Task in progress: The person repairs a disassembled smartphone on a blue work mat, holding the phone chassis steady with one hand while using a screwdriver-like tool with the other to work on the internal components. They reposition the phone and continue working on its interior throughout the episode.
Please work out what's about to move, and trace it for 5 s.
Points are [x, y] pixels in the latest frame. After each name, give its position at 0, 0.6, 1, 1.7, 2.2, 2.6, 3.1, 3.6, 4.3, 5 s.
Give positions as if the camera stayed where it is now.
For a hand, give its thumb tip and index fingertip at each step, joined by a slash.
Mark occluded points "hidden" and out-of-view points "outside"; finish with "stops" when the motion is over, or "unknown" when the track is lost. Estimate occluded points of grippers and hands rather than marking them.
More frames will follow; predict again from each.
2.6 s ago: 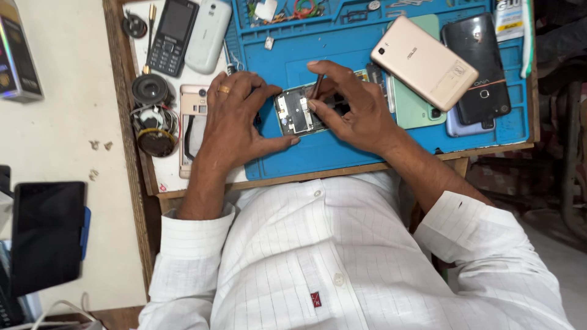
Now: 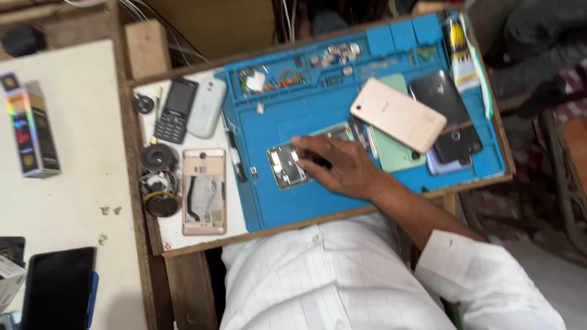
copper-colored precision screwdriver: [299, 154] [298, 151] [301, 150] [300, 152] [311, 141] [309, 142] [311, 142] [310, 142] [305, 148] [309, 142]
right hand: [301, 166]/[295, 137] [298, 164]/[294, 132] [296, 163]/[294, 135] [299, 163]/[295, 135] [309, 155]/[308, 117] [308, 157]/[307, 118] [309, 157]/[308, 121] [308, 157]/[307, 122] [307, 160]/[300, 130] [306, 158]/[305, 122]

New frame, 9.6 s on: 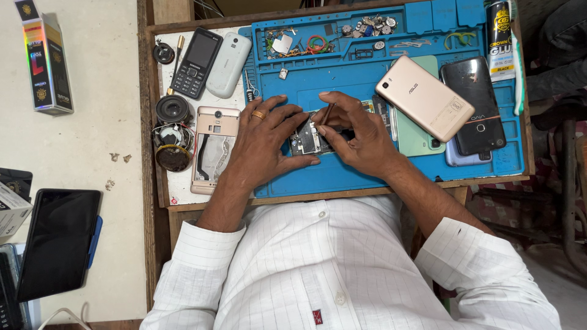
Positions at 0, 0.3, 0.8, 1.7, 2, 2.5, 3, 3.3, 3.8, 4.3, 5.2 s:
copper-colored precision screwdriver: [326, 116] [328, 115] [324, 119] [328, 115] [330, 113] [327, 114] [327, 114] [327, 115] [350, 100] [357, 93] [355, 94]
right hand: [321, 131]/[324, 95] [323, 129]/[328, 93] [320, 133]/[321, 99] [322, 130]/[326, 90] [323, 128]/[329, 88] [321, 131]/[325, 92] [320, 132]/[325, 92] [320, 131]/[326, 92] [342, 112]/[358, 68] [353, 105]/[366, 58] [349, 105]/[360, 62]

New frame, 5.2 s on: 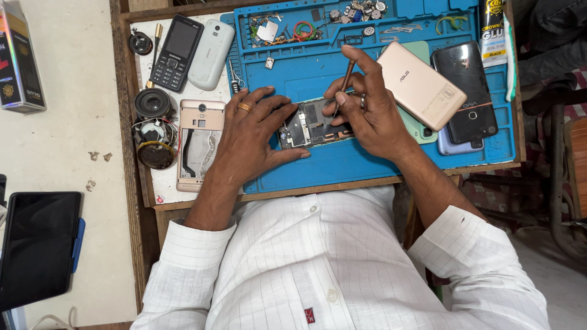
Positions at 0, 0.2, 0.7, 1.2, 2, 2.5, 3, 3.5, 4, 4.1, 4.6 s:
copper-colored precision screwdriver: [345, 83] [349, 81] [329, 100] [319, 115] [314, 125] stops
left hand: [307, 165]/[294, 112] [307, 164]/[294, 111] [299, 167]/[281, 105] stops
right hand: [339, 95]/[349, 49] [345, 90]/[359, 43] [331, 110]/[336, 65] [320, 127]/[314, 92] [311, 138]/[308, 108] [315, 139]/[307, 110] [309, 137]/[310, 98] [308, 139]/[307, 103] stops

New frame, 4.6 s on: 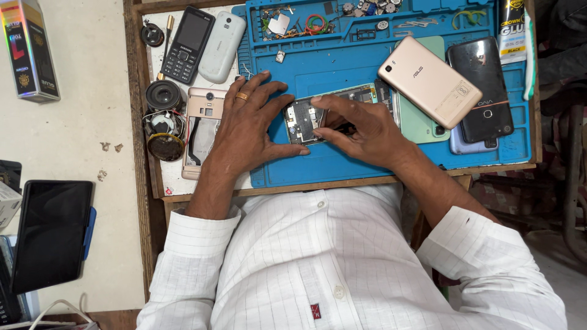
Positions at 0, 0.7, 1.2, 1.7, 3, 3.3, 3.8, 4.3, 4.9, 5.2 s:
copper-colored precision screwdriver: [323, 118] [324, 118] [323, 116] [321, 121] [323, 117] [326, 112] [329, 108] [350, 85] stops
right hand: [319, 135]/[316, 100] [320, 138]/[322, 99] [318, 135]/[317, 94] [319, 140]/[312, 105] [323, 137]/[318, 99] [323, 135]/[323, 93] [326, 131]/[331, 85] [343, 102]/[362, 47] [347, 96]/[360, 47] [348, 95]/[359, 48]

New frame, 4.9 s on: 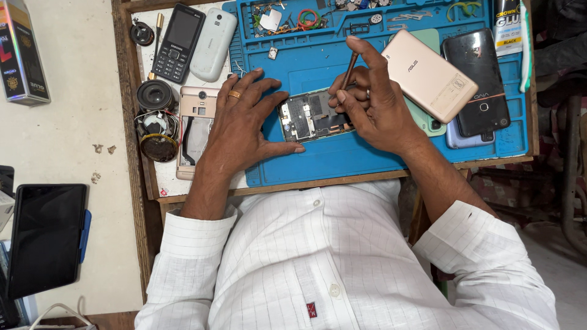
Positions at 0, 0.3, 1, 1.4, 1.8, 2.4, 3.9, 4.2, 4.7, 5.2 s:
copper-colored precision screwdriver: [347, 78] [347, 78] [350, 75] [360, 66] [333, 89] [310, 99] [341, 77] [339, 79] [316, 56] [357, 65]
right hand: [341, 92]/[353, 42] [342, 91]/[352, 43] [344, 88]/[359, 43] [352, 82]/[379, 35] [329, 99]/[344, 57] [308, 109]/[313, 78] [336, 88]/[360, 59] [334, 92]/[354, 58] [314, 71]/[331, 34] [351, 77]/[373, 41]

